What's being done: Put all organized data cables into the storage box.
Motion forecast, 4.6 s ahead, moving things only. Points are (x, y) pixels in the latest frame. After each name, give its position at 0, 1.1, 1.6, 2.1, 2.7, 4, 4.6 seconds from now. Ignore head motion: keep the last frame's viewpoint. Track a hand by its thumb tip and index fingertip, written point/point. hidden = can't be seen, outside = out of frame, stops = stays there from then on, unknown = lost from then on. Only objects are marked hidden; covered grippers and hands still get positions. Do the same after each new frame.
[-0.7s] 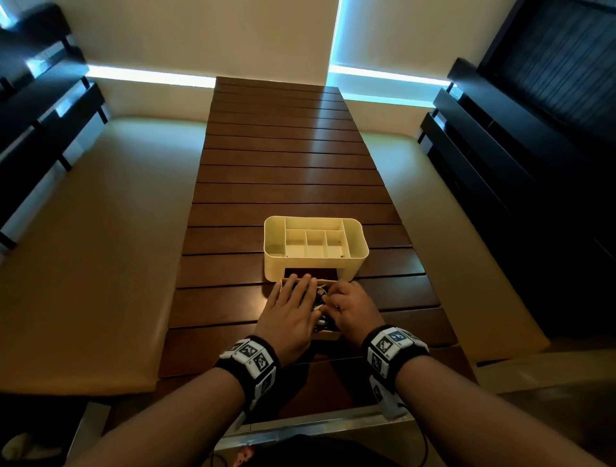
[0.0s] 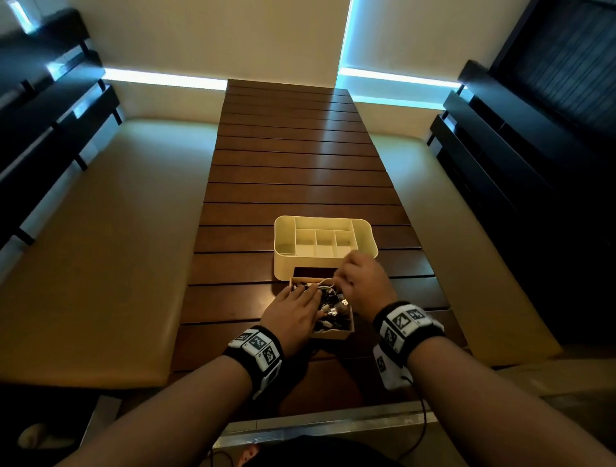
cream compartment storage box: (324, 246) (326, 260) (327, 262) (324, 260) (323, 260) stops
left hand: (322, 313)/(321, 288) (326, 314)/(322, 297) (327, 298)/(322, 293) (320, 299)/(330, 260) (319, 298)/(323, 268) (325, 313)/(321, 278) (327, 311)/(322, 276)
right hand: (334, 276)/(336, 276) (340, 288)/(336, 282) (333, 344)/(327, 309) (333, 332)/(325, 302) (336, 344)/(329, 308) (342, 326)/(337, 306) (343, 316)/(339, 302)

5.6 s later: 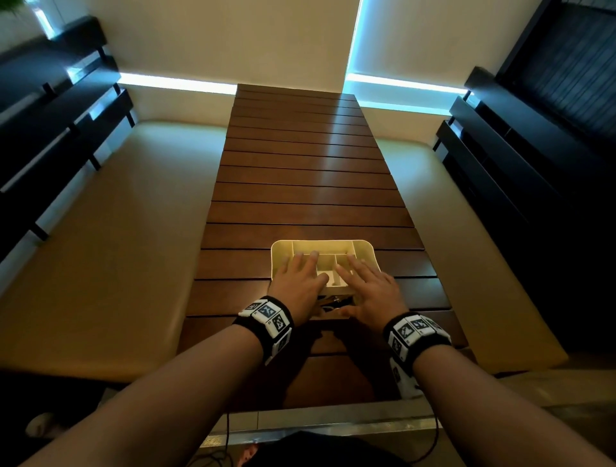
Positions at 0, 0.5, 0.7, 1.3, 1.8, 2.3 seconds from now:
left hand: (323, 312)/(324, 275) (321, 310)/(324, 263) (321, 308)/(325, 265) (321, 302)/(324, 264) (318, 299)/(323, 264) (305, 299)/(314, 247)
right hand: (338, 311)/(337, 263) (336, 311)/(337, 264) (337, 313)/(337, 265) (341, 303)/(338, 270) (349, 306)/(342, 268) (346, 306)/(341, 253)

